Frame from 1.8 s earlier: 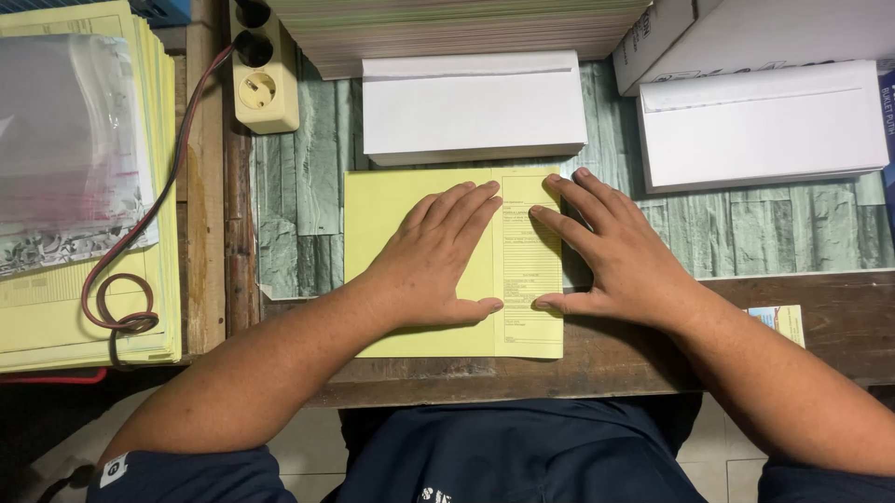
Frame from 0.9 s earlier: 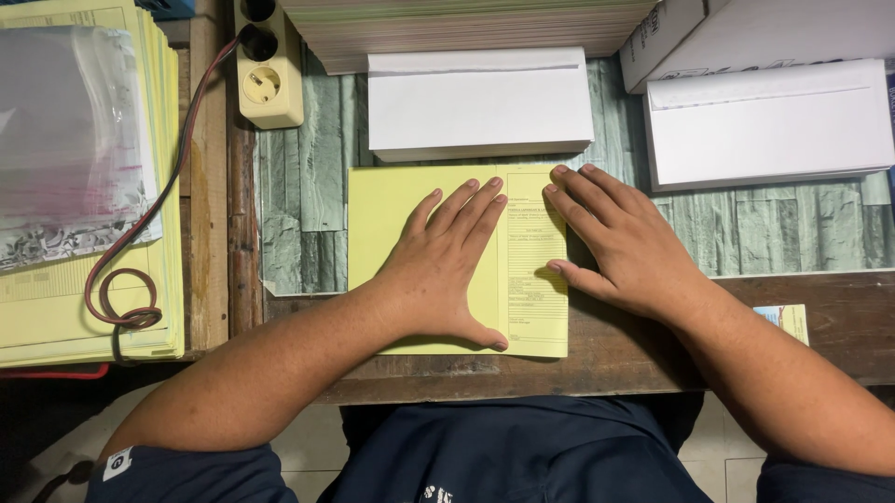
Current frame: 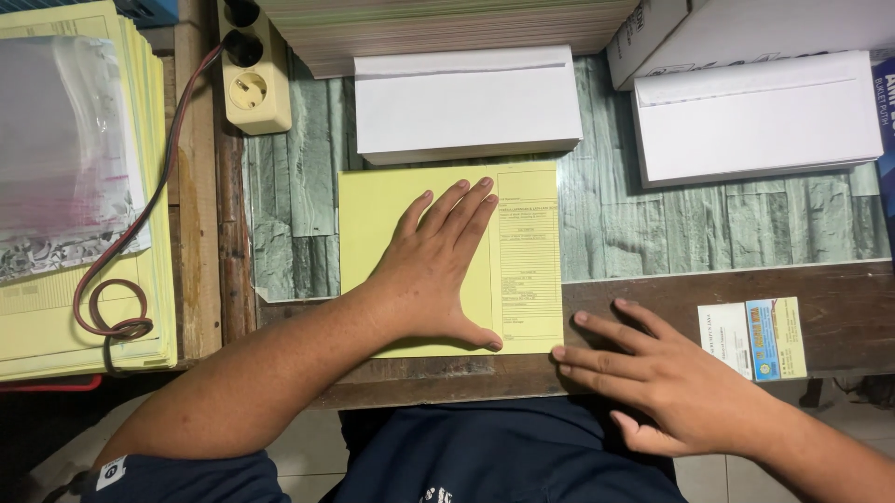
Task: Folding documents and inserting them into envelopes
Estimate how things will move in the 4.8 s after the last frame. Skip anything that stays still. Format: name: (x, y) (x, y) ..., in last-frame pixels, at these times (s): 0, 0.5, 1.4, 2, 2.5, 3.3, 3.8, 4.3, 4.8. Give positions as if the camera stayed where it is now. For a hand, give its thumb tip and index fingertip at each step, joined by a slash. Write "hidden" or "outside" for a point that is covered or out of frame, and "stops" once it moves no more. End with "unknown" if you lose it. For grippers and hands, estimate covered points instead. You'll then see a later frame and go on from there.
yellow printed form: (452, 260) (454, 261) (457, 259) (468, 245) (513, 295) (493, 267) (491, 269) (481, 263) (480, 260)
left hand: (498, 352)/(493, 198) (498, 350)/(493, 196) (499, 346)/(495, 195) (237, 278)/(244, 84) (191, 169)/(343, 109) (472, 322)/(512, 258) (489, 328)/(520, 264) (472, 298)/(489, 235) (442, 249)/(470, 163)
right hand: (610, 414)/(560, 370) (564, 277)/(546, 203) (529, 275)/(560, 173) (567, 318)/(606, 274) (582, 309)/(598, 324) (582, 257)/(575, 245) (562, 272)/(551, 262) (531, 315)/(517, 252) (521, 311)/(505, 266)

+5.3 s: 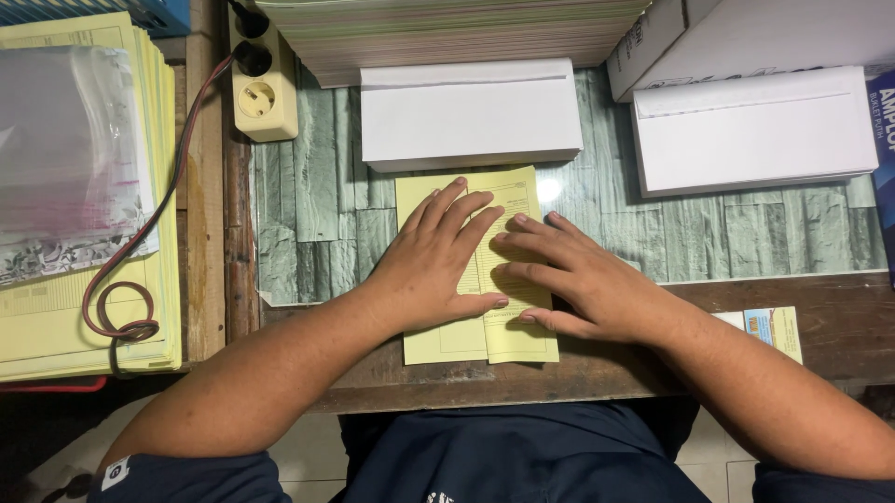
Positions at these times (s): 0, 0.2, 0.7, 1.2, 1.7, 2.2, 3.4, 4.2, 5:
yellow printed form: (475, 267) (473, 267) (471, 268) (471, 267) (472, 267) (472, 267) (472, 266) (477, 266) (507, 279)
left hand: (504, 305)/(498, 212) (498, 303)/(494, 210) (493, 306)/(488, 209) (498, 306)/(490, 207) (497, 305)/(490, 207) (498, 304)/(491, 201) (495, 339)/(491, 203) (509, 333)/(501, 193) (411, 222)/(420, 227)
right hand: (516, 318)/(501, 272) (521, 301)/(512, 229) (521, 304)/(517, 216) (523, 304)/(520, 215) (524, 307)/(521, 214) (542, 362)/(517, 224) (599, 392)/(555, 383) (527, 279)/(556, 186) (575, 314)/(576, 322)

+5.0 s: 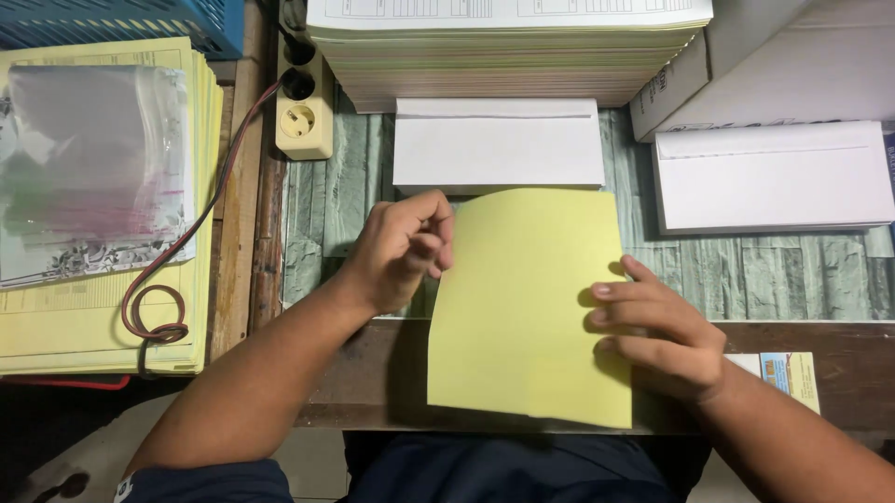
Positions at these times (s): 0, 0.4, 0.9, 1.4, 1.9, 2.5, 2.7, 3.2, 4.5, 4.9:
yellow printed form: (529, 307) (497, 304) (501, 295) (507, 294) (530, 292) stops
left hand: (444, 249)/(446, 252) (471, 260)/(446, 217) (479, 266)/(451, 206) (495, 263)/(455, 162) (517, 315)/(523, 284) (519, 335)/(530, 288) (508, 334)/(533, 290) (505, 334)/(537, 294) (510, 336)/(543, 291) (510, 335)/(544, 289)
right hand: (593, 346)/(593, 353) (550, 379)/(544, 330) (548, 320)/(536, 265) (551, 318)/(536, 269) (551, 328)/(546, 284) (562, 352)/(561, 257) (561, 356)/(561, 250) (562, 356)/(561, 239) stops

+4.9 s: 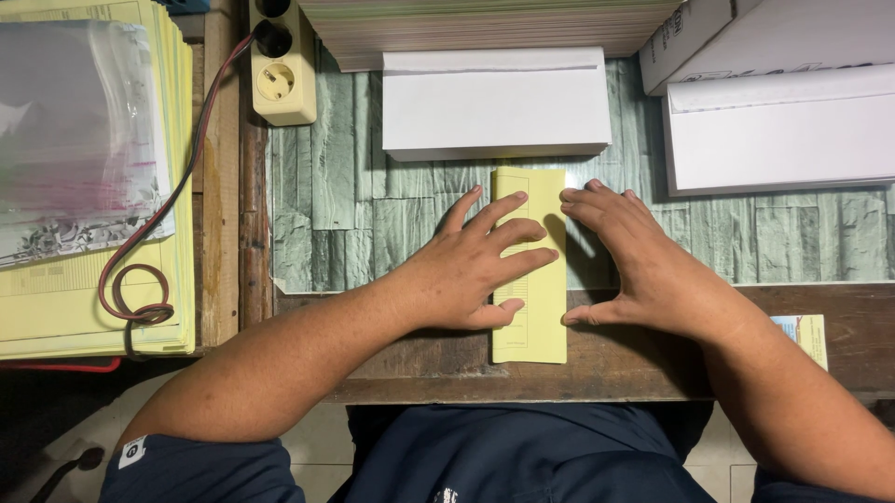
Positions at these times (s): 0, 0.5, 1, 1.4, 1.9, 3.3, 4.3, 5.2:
yellow printed form: (529, 265) (530, 266) (529, 266) (529, 267) (529, 266) (526, 266) (528, 270) (528, 288)
left hand: (512, 305)/(547, 257) (513, 305)/(550, 254) (513, 306)/(548, 253) (513, 310)/(548, 252) (503, 358)/(519, 203) (503, 370)/(515, 193) (507, 260)/(509, 175) (484, 205)/(502, 177)
right hand: (562, 328)/(560, 207) (563, 330)/(562, 210) (558, 315)/(556, 214) (545, 316)/(543, 215) (542, 318)/(543, 214) (518, 330)/(490, 272) (520, 378)/(497, 350) (540, 438)/(526, 428)

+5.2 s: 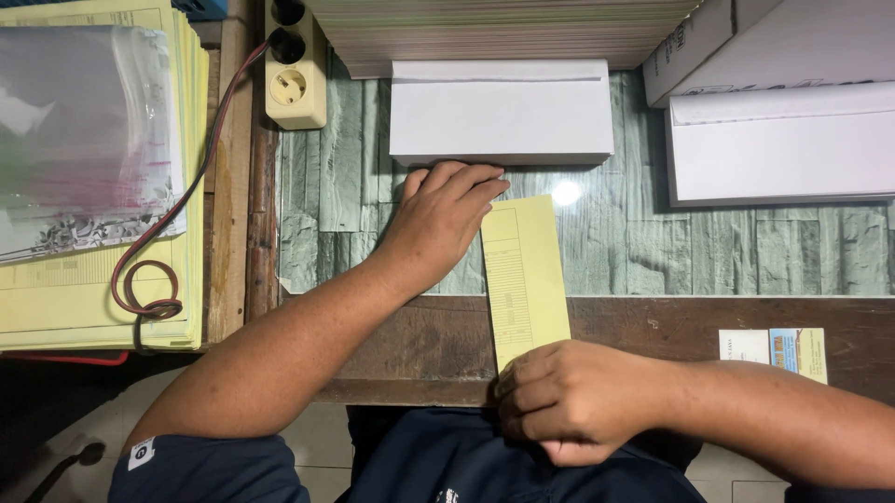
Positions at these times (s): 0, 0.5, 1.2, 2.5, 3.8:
white envelope: (790, 141) (790, 141) (801, 137) (588, 189) (504, 181)
left hand: (487, 210)/(505, 183) (513, 282)/(486, 249) (517, 284)/(513, 237) (500, 217)/(504, 193) (498, 189)/(497, 208)
right hand: (537, 439)/(523, 430) (770, 218)/(759, 179) (802, 196)/(801, 184) (587, 178)/(616, 88) (569, 186)/(583, 135)

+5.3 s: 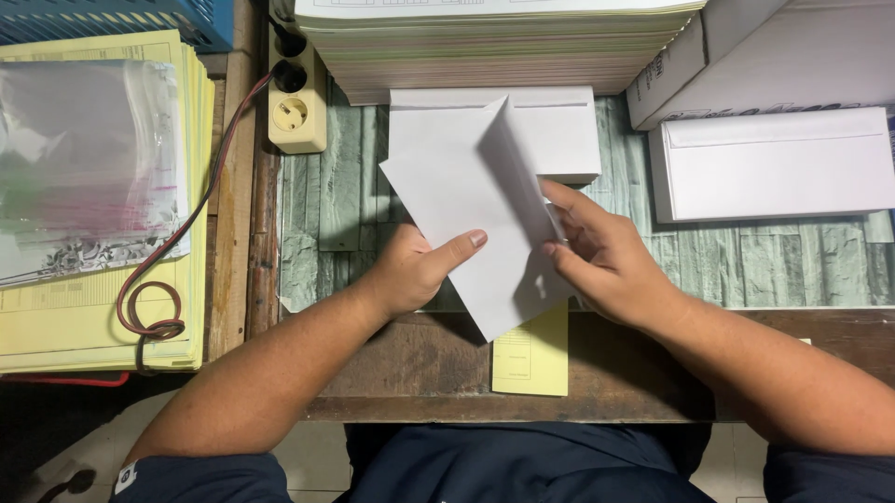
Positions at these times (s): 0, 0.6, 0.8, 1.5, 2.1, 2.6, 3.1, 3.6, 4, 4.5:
yellow printed form: (531, 324) (531, 324) (531, 324) (531, 324) (533, 301) (570, 320) (554, 252) (543, 267) (540, 272) (626, 222)
white envelope: (478, 217) (497, 201) (495, 212) (508, 217) (453, 198) (461, 195) (430, 180) (443, 182) (450, 183) (436, 172)
left hand: (489, 228)/(496, 236) (452, 191)/(440, 146) (488, 224)/(395, 127) (502, 272)/(428, 133) (443, 228)/(404, 109) (447, 228)/(403, 109) (432, 217)/(341, 96) (443, 215)/(361, 99) (451, 217)/(363, 100) (457, 205)/(348, 101)
right hand: (551, 246)/(532, 180) (549, 222)/(558, 203) (541, 225)/(549, 208) (524, 269)/(526, 243) (548, 291)/(494, 263) (581, 316)/(564, 277) (583, 273)/(578, 255) (577, 311)/(544, 223) (590, 314)/(576, 247) (633, 246)/(615, 215)

